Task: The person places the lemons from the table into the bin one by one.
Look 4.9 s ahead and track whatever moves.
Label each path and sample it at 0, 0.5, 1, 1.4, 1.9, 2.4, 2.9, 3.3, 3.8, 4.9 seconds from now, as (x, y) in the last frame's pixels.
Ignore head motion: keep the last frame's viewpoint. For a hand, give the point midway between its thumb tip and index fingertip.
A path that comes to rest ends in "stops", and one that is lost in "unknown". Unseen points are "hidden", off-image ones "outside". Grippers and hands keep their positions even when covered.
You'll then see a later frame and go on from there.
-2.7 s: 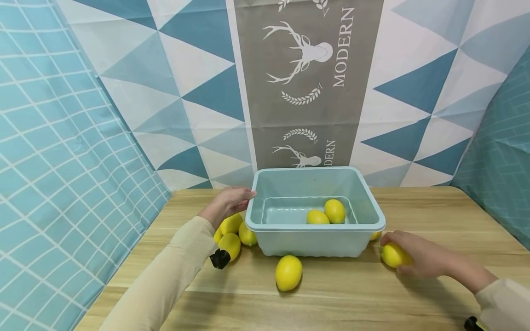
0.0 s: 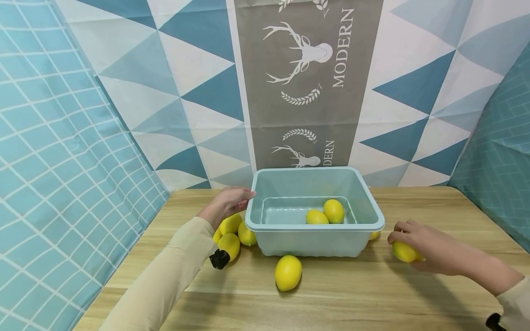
yellow lemon: (406, 251) (408, 246) (411, 244) (412, 241) (413, 236) (413, 230) (407, 222) (404, 212) (404, 203) (382, 193)
right hand: (400, 259) (402, 256) (403, 252) (404, 248) (406, 243) (407, 235) (401, 224) (394, 215) (388, 209) (368, 199)

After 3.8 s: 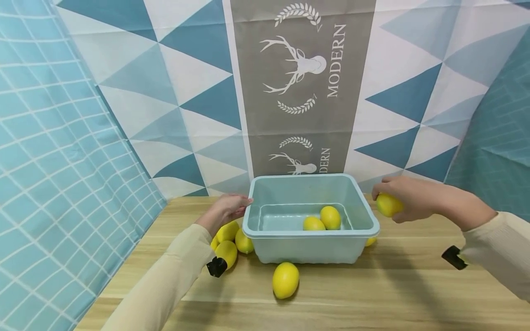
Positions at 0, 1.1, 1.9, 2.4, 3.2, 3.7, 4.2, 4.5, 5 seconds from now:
yellow lemon: (389, 204) (369, 195) (348, 191) (338, 190) (282, 221) stops
right hand: (382, 214) (363, 205) (344, 200) (335, 198) (321, 197) (342, 191) (357, 186) (370, 188) (376, 206)

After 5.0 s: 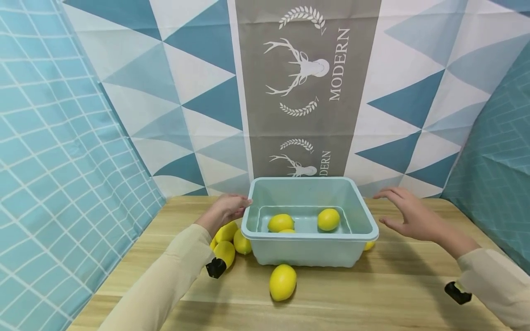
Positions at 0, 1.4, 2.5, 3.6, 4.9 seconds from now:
yellow lemon: (369, 246) (369, 246) (370, 246) (383, 249) (385, 250)
right hand: (376, 211) (364, 230) (361, 238) (375, 250) (375, 252)

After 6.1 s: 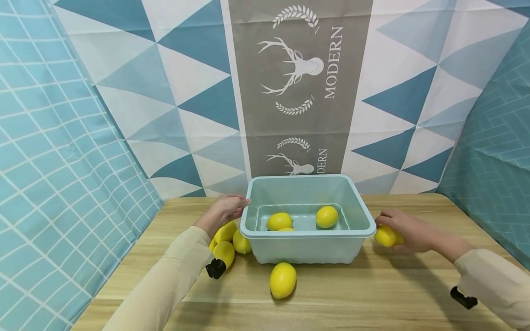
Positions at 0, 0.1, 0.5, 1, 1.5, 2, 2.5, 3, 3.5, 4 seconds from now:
yellow lemon: (387, 236) (387, 235) (390, 232) (394, 228) (399, 227) (402, 223) (398, 211) (393, 203) (383, 197) (372, 195)
right hand: (380, 240) (381, 240) (385, 238) (389, 237) (394, 237) (393, 231) (389, 219) (384, 211) (373, 206) (361, 202)

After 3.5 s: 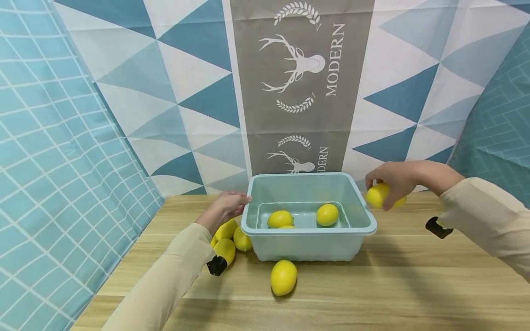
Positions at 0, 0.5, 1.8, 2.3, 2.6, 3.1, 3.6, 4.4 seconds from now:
yellow lemon: (384, 196) (372, 193) (349, 187) (339, 187) (334, 188) (328, 216) stops
right hand: (374, 204) (362, 200) (339, 193) (329, 193) (324, 194) (320, 198) (336, 193) (353, 190)

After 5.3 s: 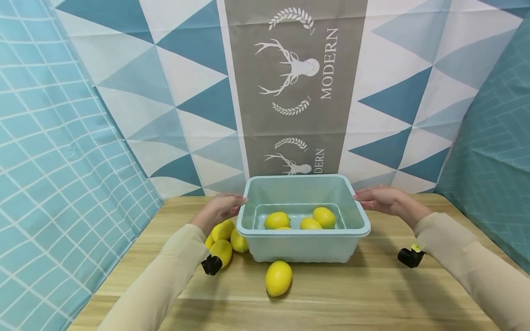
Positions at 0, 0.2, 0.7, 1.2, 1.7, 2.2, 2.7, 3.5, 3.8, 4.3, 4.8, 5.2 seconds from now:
left hand: (240, 199) (240, 199) (235, 194) (236, 198) (238, 207) (248, 220) (264, 236) (284, 269) (282, 272) (285, 278) stops

